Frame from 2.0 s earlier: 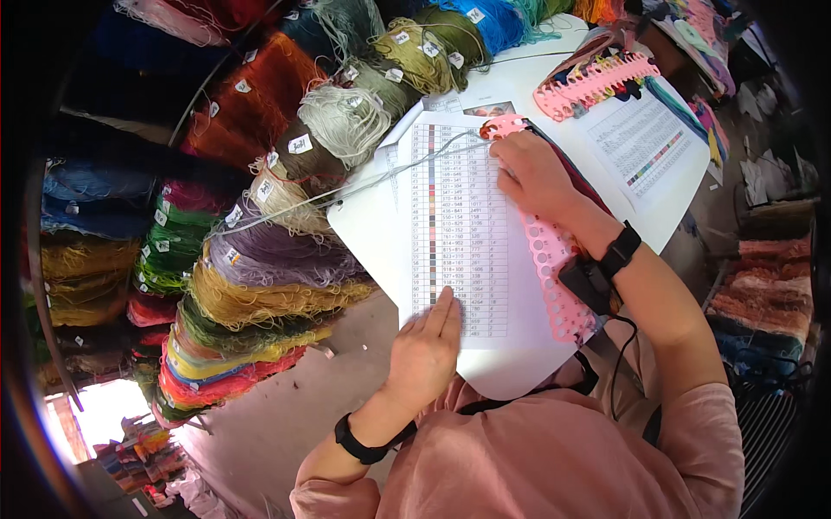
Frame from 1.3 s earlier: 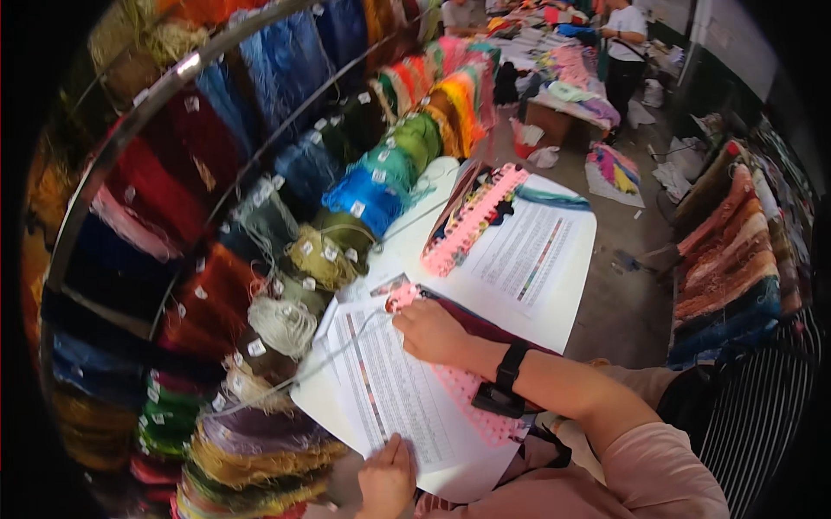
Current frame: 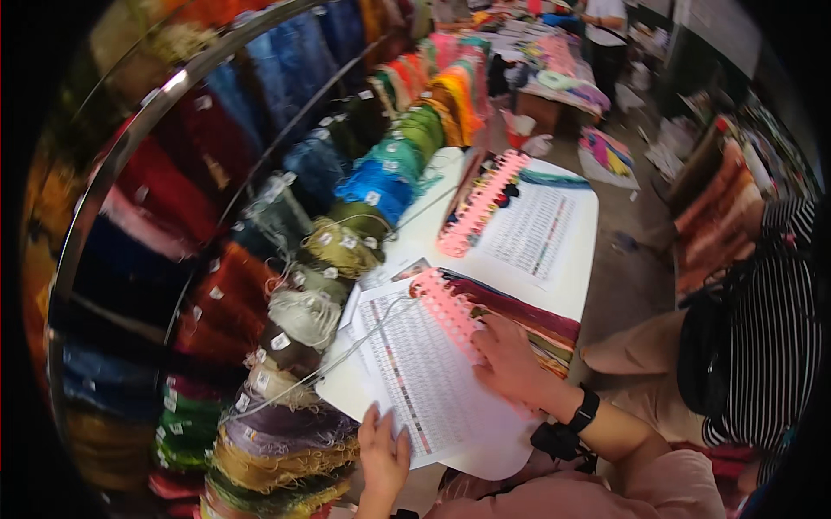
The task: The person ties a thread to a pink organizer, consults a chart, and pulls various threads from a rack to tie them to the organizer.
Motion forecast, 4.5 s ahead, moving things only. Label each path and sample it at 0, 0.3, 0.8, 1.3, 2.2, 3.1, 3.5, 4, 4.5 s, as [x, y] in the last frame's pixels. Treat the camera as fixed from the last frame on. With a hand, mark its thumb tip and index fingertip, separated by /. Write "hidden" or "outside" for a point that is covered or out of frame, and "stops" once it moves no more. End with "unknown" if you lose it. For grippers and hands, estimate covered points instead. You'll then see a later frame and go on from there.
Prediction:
pink thread organizer with maroon and brown threads: [470, 331] [467, 327] [487, 342] [487, 342] [487, 342] [406, 495] [387, 512] outside [509, 470]
stack of printed color chart sheets: [415, 370] [415, 370] [422, 368] [417, 387] outside outside outside [342, 510] outside
small white table: [474, 298] [474, 298] [468, 297] [463, 319] [411, 439] [409, 425] stops
left hand: [407, 437]/[392, 418] [408, 443]/[371, 426] [404, 411]/[412, 399] [401, 428]/[405, 417] outside outside outside/[286, 511] outside outside
right hand: [484, 365]/[481, 341] [481, 369]/[479, 343] [585, 276]/[592, 266] [573, 268]/[559, 268] [524, 426]/[509, 417] outside/[427, 512] outside outside outside

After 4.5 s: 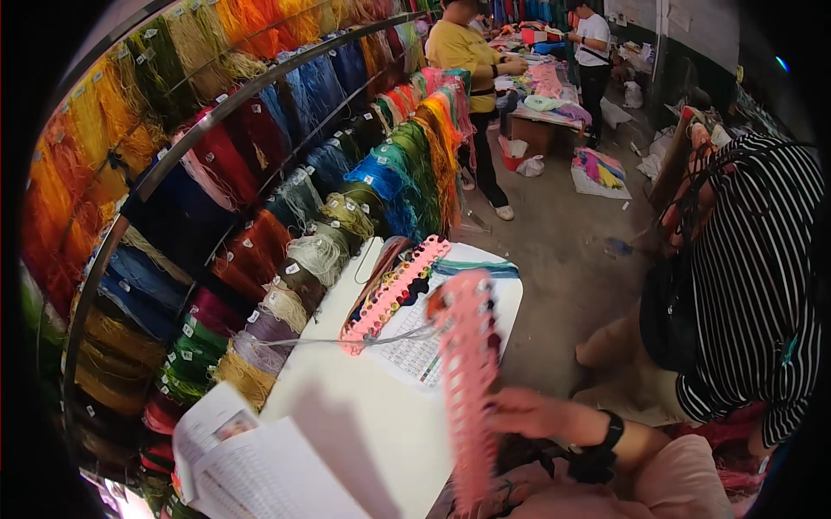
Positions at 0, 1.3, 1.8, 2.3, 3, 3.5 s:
pink thread organizer with maroon and brown threads: [469, 387] [579, 302] [588, 313] [589, 285] [601, 283] [609, 230]
stack of printed color chart sheets: [260, 474] [222, 393] [121, 421] hidden hidden hidden
left hand: outside/[257, 517] [292, 510]/[278, 494] outside/[272, 506] [285, 421]/[276, 405] [281, 345]/[269, 336] [308, 307]/[292, 304]
right hand: [493, 425]/[468, 409] [587, 281]/[584, 279] [594, 294]/[592, 294] [594, 272]/[596, 274] [605, 271]/[607, 272] [610, 220]/[610, 221]

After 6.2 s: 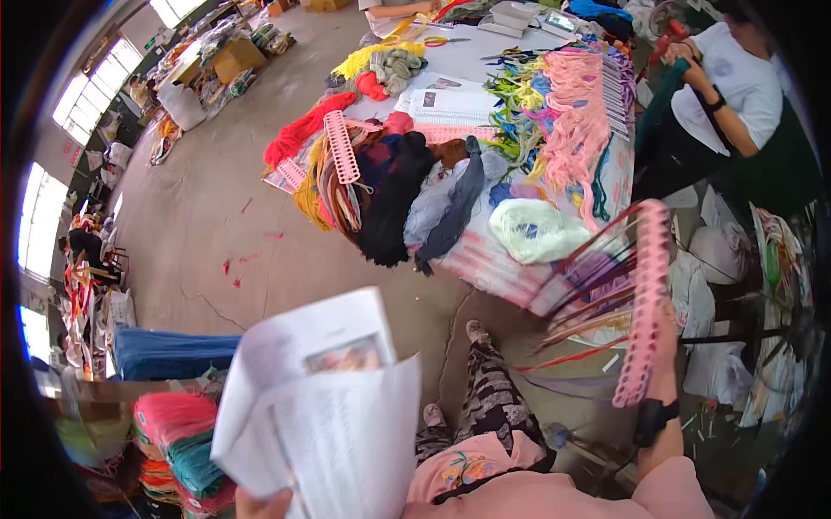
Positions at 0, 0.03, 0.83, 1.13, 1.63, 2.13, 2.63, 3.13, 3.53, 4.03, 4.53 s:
pink thread organizer with maroon and brown threads: [648, 305] [656, 286] [518, 216] [521, 212] [521, 212] [521, 212] [521, 212] hidden hidden hidden hidden
stack of printed color chart sheets: [331, 422] [347, 396] [469, 200] [469, 200] [469, 200] hidden hidden hidden hidden hidden hidden
left hand: [288, 488]/[278, 458] [300, 468]/[293, 439] [449, 253]/[446, 260] [419, 308]/[422, 308] [294, 482]/[293, 473] outside [178, 516]/[169, 505] [169, 511]/[161, 501] [170, 508]/[163, 501] [168, 516]/[168, 511] [159, 496]/[161, 491]
right hand: [648, 313]/[646, 296] [665, 297]/[661, 280] [534, 227]/[536, 211] [540, 219]/[541, 201] [311, 388]/[296, 388] outside [160, 507]/[164, 510] [168, 494]/[170, 491] [168, 494]/[170, 493] [161, 492]/[163, 493] [165, 499]/[169, 502]

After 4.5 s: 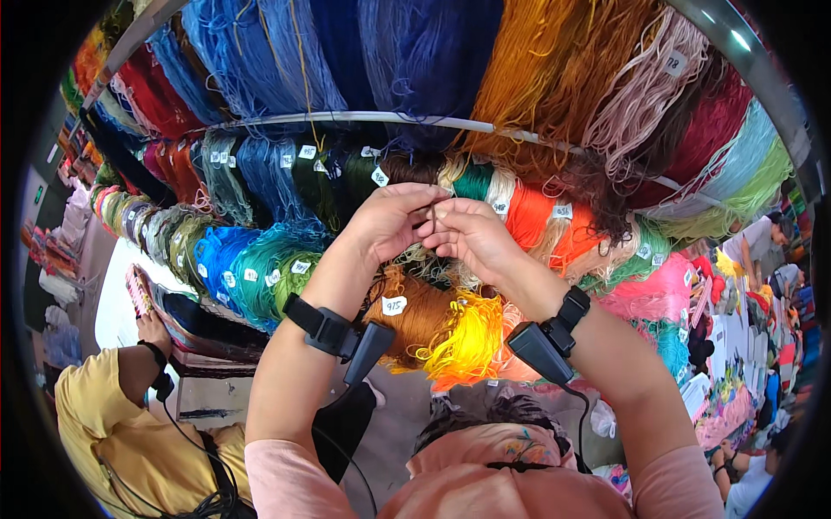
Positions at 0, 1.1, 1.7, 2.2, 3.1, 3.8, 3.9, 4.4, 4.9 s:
dark brown thread strand: [432, 211] [431, 211] [434, 207] [440, 203] [432, 214] [424, 216] [425, 201] [392, 313] [454, 465]
left hand: [432, 190]/[445, 196] [414, 194]/[412, 192] [411, 195]/[416, 201] [431, 199]/[443, 199] [421, 199]/[433, 205] [424, 184]/[433, 191] [410, 187]/[419, 194] [378, 454]/[388, 455] [478, 497]/[472, 497]
right hand: [441, 209]/[431, 218] [460, 196]/[448, 205] [452, 204]/[440, 216] [443, 213]/[442, 223] [444, 209]/[435, 217] [432, 235]/[429, 239] [438, 225]/[428, 220] [422, 203]/[409, 187] [645, 421]/[635, 419]

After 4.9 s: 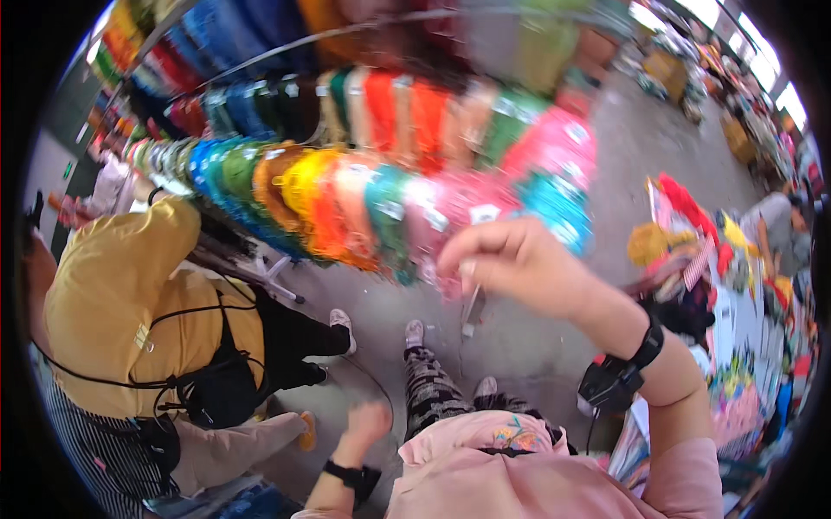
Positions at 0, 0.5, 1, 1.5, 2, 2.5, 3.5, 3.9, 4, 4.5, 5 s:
dark brown thread strand: [370, 376] [645, 332] [749, 326] [699, 420] [696, 435] [687, 422] [684, 417] [688, 415] [687, 415] [680, 352] [671, 339]
left hand: [390, 420]/[386, 420] [651, 326]/[643, 329] [673, 315]/[669, 320] [653, 380]/[649, 382] [686, 387]/[682, 386] [678, 391]/[675, 393] [680, 380]/[677, 383] [689, 377]/[689, 380] [686, 385]/[684, 388] [687, 297]/[686, 300] [634, 388]/[631, 384]
right hand: [465, 263]/[444, 254] [664, 352]/[658, 350] unknown

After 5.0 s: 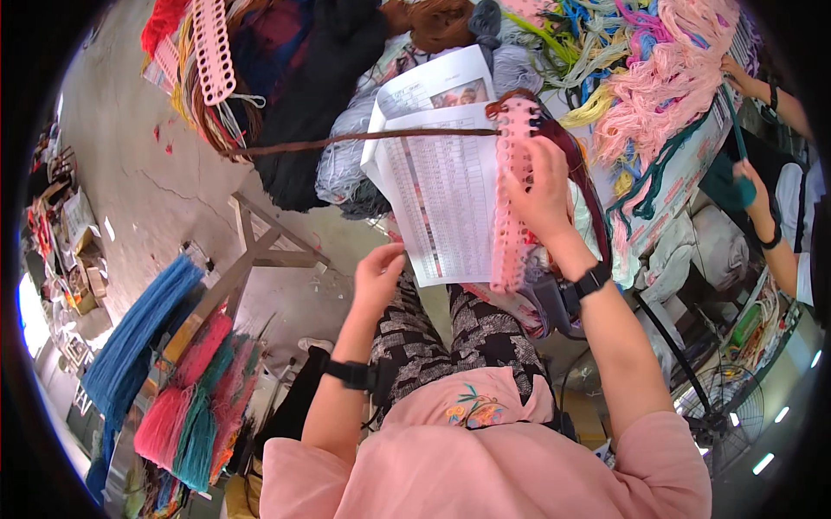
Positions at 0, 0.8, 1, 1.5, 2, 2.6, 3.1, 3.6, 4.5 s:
left hand: [400, 257]/[398, 243] [362, 310]/[361, 302] [358, 337]/[358, 329] [356, 354]/[358, 347] [346, 353]/[347, 345] [254, 484]/[250, 472] outside [166, 497]/[162, 496] [152, 482]/[144, 486]
right hand: [513, 174]/[524, 144] [465, 271]/[456, 235] [460, 274]/[453, 237] [461, 272]/[457, 234] [461, 263]/[464, 225] [232, 451]/[213, 447] outside [159, 508]/[157, 503] [131, 483]/[128, 480]

